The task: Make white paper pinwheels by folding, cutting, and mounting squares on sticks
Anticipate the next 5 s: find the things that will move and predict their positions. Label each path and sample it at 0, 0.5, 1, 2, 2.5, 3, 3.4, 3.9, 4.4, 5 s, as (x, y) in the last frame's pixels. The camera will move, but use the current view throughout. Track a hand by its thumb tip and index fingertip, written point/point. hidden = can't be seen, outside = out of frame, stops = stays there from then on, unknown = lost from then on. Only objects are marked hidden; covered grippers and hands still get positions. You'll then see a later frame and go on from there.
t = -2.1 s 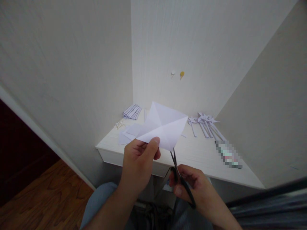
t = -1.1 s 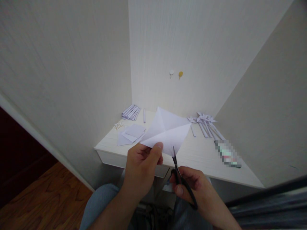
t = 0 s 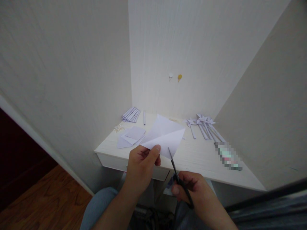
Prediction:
creased white paper square: (163, 135) (167, 140) (166, 140) (158, 136) (162, 142) (154, 139) (172, 160) (176, 148) (169, 139) (165, 134)
black-handled scissors: (177, 175) (177, 173) (177, 172) (180, 179) (175, 175) (197, 170) (197, 151) (205, 152) (198, 154) (178, 176)
left hand: (159, 145)/(159, 160) (162, 150)/(162, 164) (162, 150)/(161, 165) (152, 144)/(152, 158) (153, 150)/(154, 161) (148, 147)/(146, 160) (164, 155)/(162, 161) (176, 160)/(175, 173) (170, 151)/(167, 167) (166, 148)/(162, 164)
right hand: (168, 188)/(180, 194) (168, 187)/(179, 192) (168, 184)/(180, 192) (178, 195)/(179, 200) (175, 196)/(173, 198) (190, 186)/(185, 173) (179, 155)/(184, 156) (186, 150)/(188, 152) (183, 157)/(184, 159) (169, 190)/(175, 192)

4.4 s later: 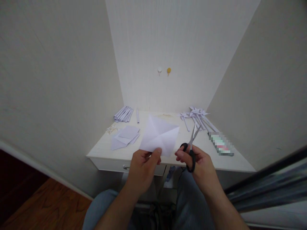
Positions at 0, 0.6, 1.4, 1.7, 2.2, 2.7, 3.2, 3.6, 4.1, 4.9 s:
creased white paper square: (160, 135) (155, 131) (158, 133) (156, 133) (156, 133) (159, 136) (159, 137) (159, 138) stops
black-handled scissors: (190, 147) (172, 172) (172, 171) (173, 171) (173, 170) (171, 169) (171, 167) (172, 167) (171, 167) (173, 171)
left hand: (162, 148)/(160, 164) (157, 145)/(154, 162) (158, 146)/(154, 163) (157, 146)/(155, 162) (157, 146)/(155, 162) (159, 149)/(156, 167) (160, 150)/(157, 168) (160, 151)/(157, 169) (159, 151)/(157, 170) (160, 153)/(159, 171)
right hand: (176, 152)/(178, 153) (164, 187)/(171, 187) (163, 184)/(173, 186) (164, 183)/(173, 185) (164, 182)/(176, 186) (162, 182)/(173, 184) (163, 178)/(177, 182) (164, 179)/(179, 182) (162, 179)/(178, 182) (163, 184)/(177, 186)

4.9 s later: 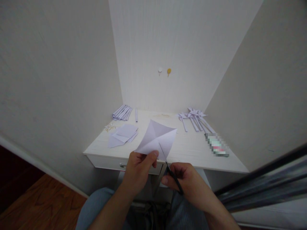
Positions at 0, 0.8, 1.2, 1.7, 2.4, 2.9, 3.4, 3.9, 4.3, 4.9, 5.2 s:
creased white paper square: (157, 138) (166, 140) (160, 141) (158, 139) (153, 135) (153, 135) (155, 136) (155, 135) (156, 136) (158, 140) (158, 140)
black-handled scissors: (168, 169) (188, 142) (182, 146) (182, 150) (164, 174) (164, 173) (165, 173) (166, 172) stops
left hand: (157, 151)/(155, 168) (147, 141)/(148, 143) (158, 151)/(158, 154) (158, 150)/(155, 165) (152, 148)/(149, 163) (152, 149)/(149, 164) (154, 149)/(152, 165) (155, 149)/(152, 163) (155, 149)/(152, 164) (157, 153)/(155, 167) (159, 153)/(156, 166)
right hand: (158, 181)/(172, 183) (171, 145)/(176, 151) (166, 150)/(166, 150) (169, 156)/(171, 161) (154, 192)/(166, 193) (154, 190)/(166, 191) (155, 190)/(167, 191) (156, 187)/(169, 191) (156, 186)/(169, 190) (155, 183)/(170, 188) (156, 181)/(170, 187)

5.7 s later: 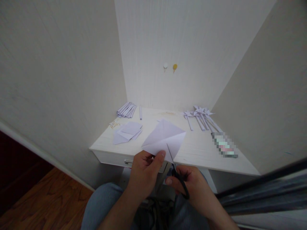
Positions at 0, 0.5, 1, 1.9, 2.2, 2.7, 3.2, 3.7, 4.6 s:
creased white paper square: (165, 139) (146, 134) (166, 150) (157, 131) (160, 134) (161, 133) (162, 134) stops
black-handled scissors: (175, 170) (187, 170) (191, 150) (173, 172) stops
left hand: (164, 151)/(162, 166) (147, 146)/(144, 156) (154, 151)/(156, 159) (156, 144)/(155, 156) (158, 146)/(157, 158) (159, 146)/(157, 160) stops
right hand: (162, 181)/(177, 187) (174, 175)/(178, 176) (174, 154)/(177, 155) (164, 186)/(167, 184) (163, 185)/(169, 187) (162, 186)/(169, 186) (164, 185)/(166, 189) (164, 183)/(173, 189) (165, 184)/(173, 189)

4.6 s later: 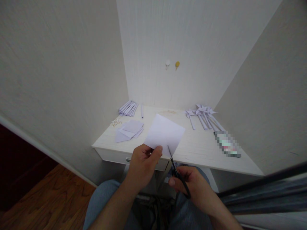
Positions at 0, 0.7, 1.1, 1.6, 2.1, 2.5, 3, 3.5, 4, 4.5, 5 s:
creased white paper square: (165, 134) (167, 138) (167, 138) (168, 137) (163, 138) (154, 142) (159, 135) (169, 134) (167, 138) (164, 144) (163, 146)
black-handled scissors: (175, 170) (176, 168) (176, 168) (176, 167) (175, 175) (184, 147) (182, 138) stops
left hand: (161, 146)/(159, 159) (164, 150)/(161, 162) (164, 150)/(162, 161) (164, 150)/(163, 163) (160, 149)/(158, 162) (152, 150)/(151, 160) (159, 143)/(156, 151) (168, 141)/(165, 148) (163, 139)/(162, 136) (162, 144)/(160, 141) unknown
right hand: (166, 182)/(174, 187) (166, 181)/(172, 185) (165, 179)/(177, 185) (165, 178)/(177, 184) (167, 183)/(177, 186) (183, 151)/(189, 150) (183, 137)/(187, 141) (171, 140)/(171, 141) (168, 145)/(167, 143) (168, 149)/(168, 145) (168, 144)/(167, 140)

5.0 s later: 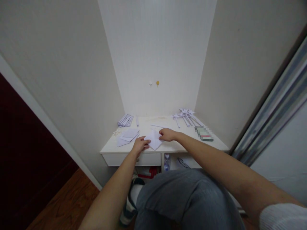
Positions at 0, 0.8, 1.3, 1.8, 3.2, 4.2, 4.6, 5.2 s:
creased white paper square: (154, 139) (151, 126) (152, 128) (154, 131) stops
right hand: (156, 137)/(156, 135) (158, 123)/(156, 122) (160, 132)/(158, 132) (161, 134)/(159, 134) (160, 133)/(161, 133) (161, 134)/(162, 135) (161, 134)/(162, 135) (162, 133)/(164, 133)

